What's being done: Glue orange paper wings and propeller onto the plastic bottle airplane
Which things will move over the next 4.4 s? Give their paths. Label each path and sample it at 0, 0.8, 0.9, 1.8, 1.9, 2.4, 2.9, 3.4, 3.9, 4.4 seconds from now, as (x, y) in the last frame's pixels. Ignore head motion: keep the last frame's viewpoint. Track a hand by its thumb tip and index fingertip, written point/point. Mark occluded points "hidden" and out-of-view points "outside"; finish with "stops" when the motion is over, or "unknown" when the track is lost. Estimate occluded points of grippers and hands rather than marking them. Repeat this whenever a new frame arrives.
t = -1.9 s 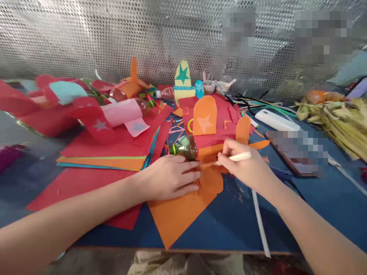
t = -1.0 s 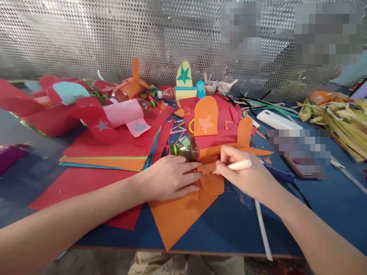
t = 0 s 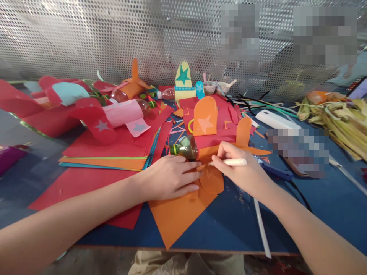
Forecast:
white marker pen: (231, 162) (234, 162) (235, 162) (233, 165) (231, 164) (227, 162) (227, 155) (227, 153) (230, 155) (233, 157)
left hand: (198, 189)/(201, 175) (199, 188)/(201, 175) (199, 188)/(201, 175) (198, 188)/(201, 174) (199, 188)/(202, 174) (198, 187)/(201, 175) (191, 181)/(198, 178) (193, 181)/(201, 178) (192, 180)/(200, 175) (197, 185)/(201, 175)
right hand: (214, 158)/(224, 163) (218, 159)/(229, 163) (220, 160)/(232, 164) (217, 164)/(228, 166) (215, 162)/(226, 166) (209, 159)/(219, 163) (211, 148)/(215, 158) (211, 148)/(214, 155) (215, 148)/(220, 154) (217, 149)/(229, 158)

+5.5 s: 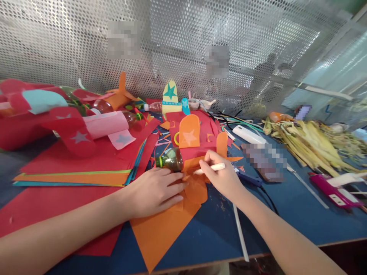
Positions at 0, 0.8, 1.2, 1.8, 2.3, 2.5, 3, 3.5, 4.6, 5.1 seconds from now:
white marker pen: (213, 168) (214, 168) (214, 168) (214, 168) (214, 168) (214, 168) (214, 168) (213, 168) (214, 168) (221, 168)

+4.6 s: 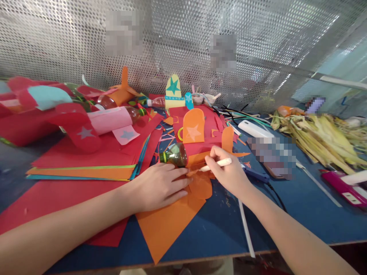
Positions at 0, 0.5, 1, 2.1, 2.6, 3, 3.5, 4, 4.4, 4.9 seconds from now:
white marker pen: (219, 163) (227, 163) (219, 168) (217, 168) (217, 168) (218, 168) stops
right hand: (206, 156)/(216, 165) (209, 156)/(214, 166) (203, 161)/(214, 167) (201, 162)/(211, 169) (201, 162)/(211, 169) (202, 162)/(212, 168) stops

